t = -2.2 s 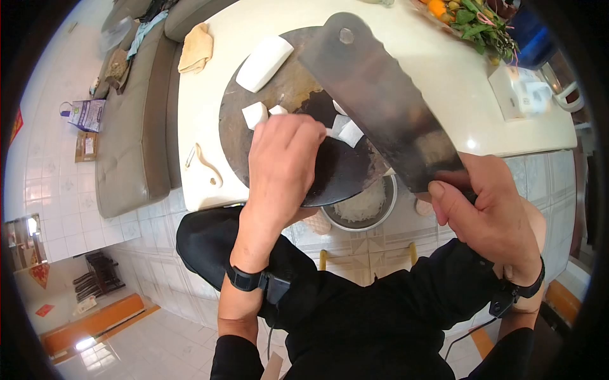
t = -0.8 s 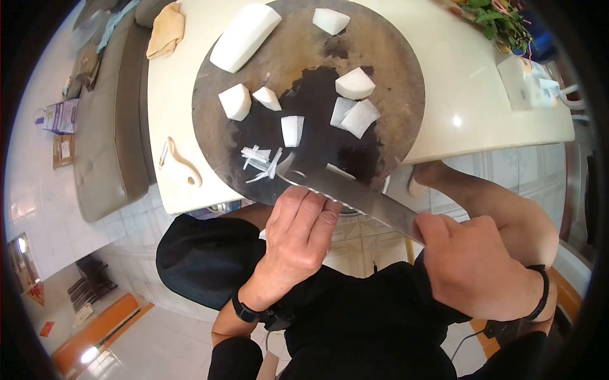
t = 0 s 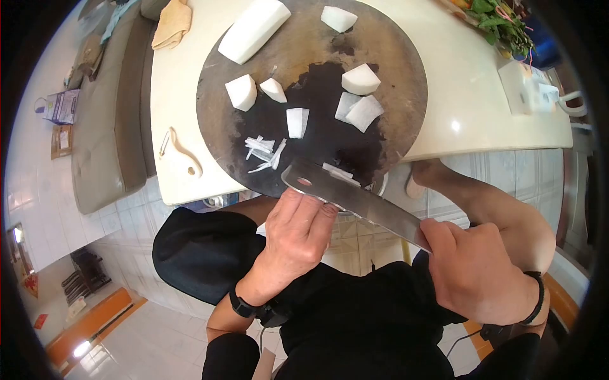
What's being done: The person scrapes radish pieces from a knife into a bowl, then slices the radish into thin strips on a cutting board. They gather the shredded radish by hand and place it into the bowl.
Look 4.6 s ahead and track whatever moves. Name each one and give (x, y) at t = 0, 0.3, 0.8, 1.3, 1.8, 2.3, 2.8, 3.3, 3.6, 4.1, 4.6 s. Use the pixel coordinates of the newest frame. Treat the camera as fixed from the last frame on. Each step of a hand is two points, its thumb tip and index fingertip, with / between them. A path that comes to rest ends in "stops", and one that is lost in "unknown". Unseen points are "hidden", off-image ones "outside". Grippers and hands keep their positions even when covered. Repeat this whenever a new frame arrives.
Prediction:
steel cleaver: (360, 201) (348, 198) (358, 202) (364, 200) (365, 183) (371, 169) (402, 124) (417, 121) (415, 117) (405, 113) (421, 118)
left hand: (324, 212)/(329, 196) (324, 213)/(328, 201) (326, 213)/(329, 199) (321, 218)/(329, 194) (324, 208)/(332, 186) (274, 164)/(285, 136) (271, 157)/(273, 136) (272, 158)/(280, 136) (333, 192)/(344, 176) (273, 161)/(277, 151) (291, 128)/(288, 107)
right hand: (441, 258)/(430, 239) (433, 255)/(426, 233) (438, 265)/(434, 239) (442, 256)/(439, 236) (437, 239)/(436, 227) (432, 240)/(434, 249) (450, 210)/(455, 235) (457, 203)/(463, 228) (458, 202)/(459, 218) (453, 200)/(449, 213) (462, 209)/(454, 210)

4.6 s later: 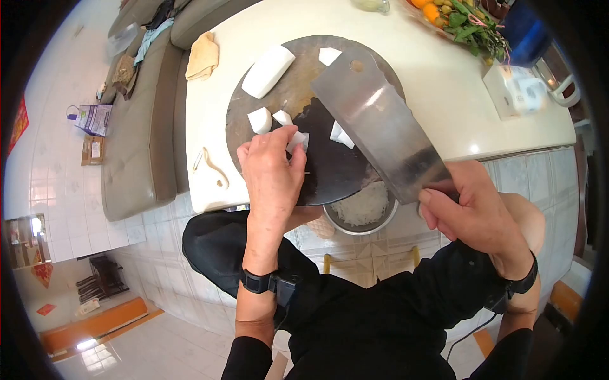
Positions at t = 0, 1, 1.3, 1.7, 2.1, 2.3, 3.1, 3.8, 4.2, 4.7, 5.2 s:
steel cleaver: (383, 128) (369, 198) (369, 198) (364, 199) (359, 193) (365, 199) (363, 189) (354, 190) (360, 197) (365, 197) (353, 192)
thin white radish slice: (298, 142) (349, 179) (355, 182) (353, 184) (354, 180) (353, 183) (358, 175) (350, 177) (354, 182) (354, 184) (349, 181)
left hand: (297, 148)/(294, 131) (340, 218)/(346, 205) (343, 215)/(344, 209) (343, 218)/(343, 214) (343, 216)/(345, 209) (343, 215)/(345, 206) (343, 214)/(347, 198) stops
right hand: (426, 196)/(421, 200) (441, 235)/(438, 216) (442, 229)/(434, 198) (434, 229)/(429, 204) (432, 228)/(428, 207) (436, 235)/(431, 210) (433, 233)/(427, 213) (429, 231)/(421, 214) (435, 238)/(427, 217) (436, 229)/(432, 218) (430, 227)/(426, 212)

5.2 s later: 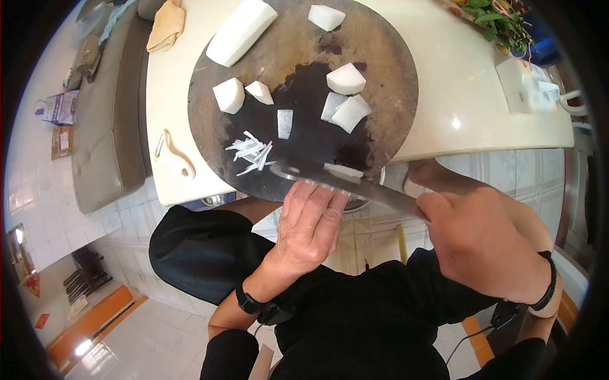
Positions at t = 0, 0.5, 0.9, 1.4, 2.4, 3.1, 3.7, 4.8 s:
steel cleaver: (350, 188) (372, 166) (369, 170) (366, 188) (328, 158) (353, 109) (378, 89) (403, 107)
thin white radish slice: (285, 123) (285, 123) (285, 123) (285, 123) (285, 123) (285, 123) (285, 123) (321, 157)
left hand: (331, 211)/(339, 191) (327, 205)/(341, 186) (328, 198)/(336, 179) (327, 201)/(333, 183) (255, 168)/(259, 133) (215, 144)/(224, 110) (331, 180)/(334, 172) (309, 169)/(321, 152)
right hand: (440, 237)/(439, 222) (451, 218)/(446, 208) (452, 226)/(443, 211) (442, 242)/(439, 232) (403, 231)/(406, 236) (418, 197)/(433, 222) (433, 175)/(439, 197) (447, 209)/(442, 215)

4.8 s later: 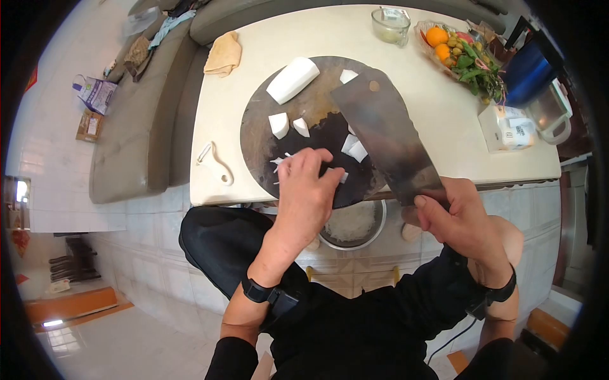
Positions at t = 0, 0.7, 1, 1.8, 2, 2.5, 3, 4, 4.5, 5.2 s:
steel cleaver: (392, 138) (513, 202) (557, 241) (369, 203) (362, 212) (344, 200) (355, 209) (344, 192) (338, 195) (429, 135)
thin white radish slice: (340, 176) hidden hidden (345, 190) (346, 190) (347, 191) (345, 191) (347, 190) (346, 191) hidden
left hand: (331, 183)/(340, 170) (343, 213)/(347, 197) (344, 219)/(348, 199) (340, 208)/(346, 199) (336, 212)/(340, 204) (332, 213)/(337, 206) (333, 212)/(341, 200) (335, 210)/(339, 202) (333, 213)/(337, 204) (345, 209)/(356, 189)
right hand: (422, 200)/(419, 205) (468, 291)/(476, 263) (507, 327)/(511, 287) (417, 269)/(413, 234) (414, 278)/(410, 239) (397, 258)/(397, 240) (404, 270)/(407, 256) (389, 250)/(392, 242) (382, 250)/(385, 240) (451, 188)/(440, 196)

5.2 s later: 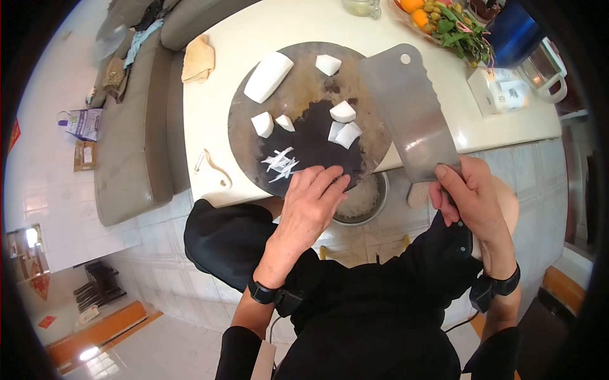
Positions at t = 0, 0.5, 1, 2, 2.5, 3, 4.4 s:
steel cleaver: (411, 116) (412, 117) (419, 119) (356, 188) (355, 184) (345, 175) (354, 187)
thin white radish slice: (347, 135) (347, 135) (347, 133) (333, 168) (334, 168) (333, 169) (341, 176)
left hand: (340, 197)/(346, 178) (298, 165)/(299, 159) (349, 146)/(338, 131) (325, 205)/(327, 190) (328, 203)/(328, 189) (329, 204)/(329, 192) (333, 202)/(332, 190)
right hand: (439, 169)/(429, 177) (441, 176)/(438, 194) (442, 174)/(437, 190) (421, 224)/(411, 210) (424, 219)/(417, 199) (415, 211)/(410, 192) (422, 224)/(417, 207)

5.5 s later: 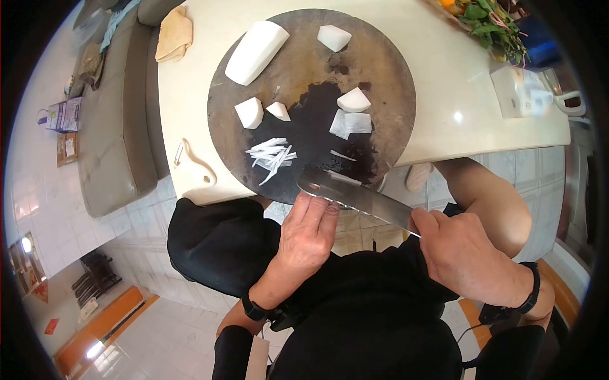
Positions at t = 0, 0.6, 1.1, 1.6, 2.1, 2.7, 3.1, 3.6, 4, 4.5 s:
steel cleaver: (358, 198) (356, 199) (358, 200) (358, 200) (358, 199) (351, 194) (352, 194) (361, 159) (385, 150) (361, 163)
thin white radish slice: (344, 179) (340, 179) (341, 180) (340, 181) (339, 181) (337, 182) (339, 182) (334, 172) (347, 171) hidden
left hand: (329, 212)/(331, 197) (330, 212)/(332, 198) (330, 212)/(331, 197) (328, 215)/(331, 198) (325, 219)/(331, 194) (323, 217)/(332, 193) (323, 216)/(333, 194) (318, 183)/(323, 166) (332, 183)/(340, 169) (280, 170)/(278, 161)
right hand: (430, 248)/(429, 229) (430, 246)/(429, 230) (431, 249)/(430, 232) (434, 243)/(425, 230) (430, 238)/(419, 225) (428, 235)/(429, 225) (429, 224)/(422, 213) (423, 220)/(431, 216) (439, 215)/(441, 224) (423, 225)/(437, 244)

